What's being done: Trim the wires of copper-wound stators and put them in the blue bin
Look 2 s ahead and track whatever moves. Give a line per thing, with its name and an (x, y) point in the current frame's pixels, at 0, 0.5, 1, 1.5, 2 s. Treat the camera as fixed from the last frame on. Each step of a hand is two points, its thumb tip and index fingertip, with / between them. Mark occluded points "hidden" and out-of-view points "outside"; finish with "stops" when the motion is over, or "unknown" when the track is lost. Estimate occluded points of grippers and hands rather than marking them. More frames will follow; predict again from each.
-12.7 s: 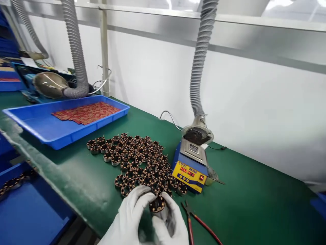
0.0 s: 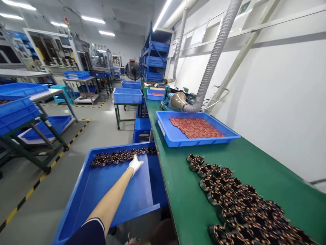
copper-wound stator: (218, 235) (209, 233) outside outside outside
left hand: (143, 159)/(140, 156) outside/(229, 237) unknown

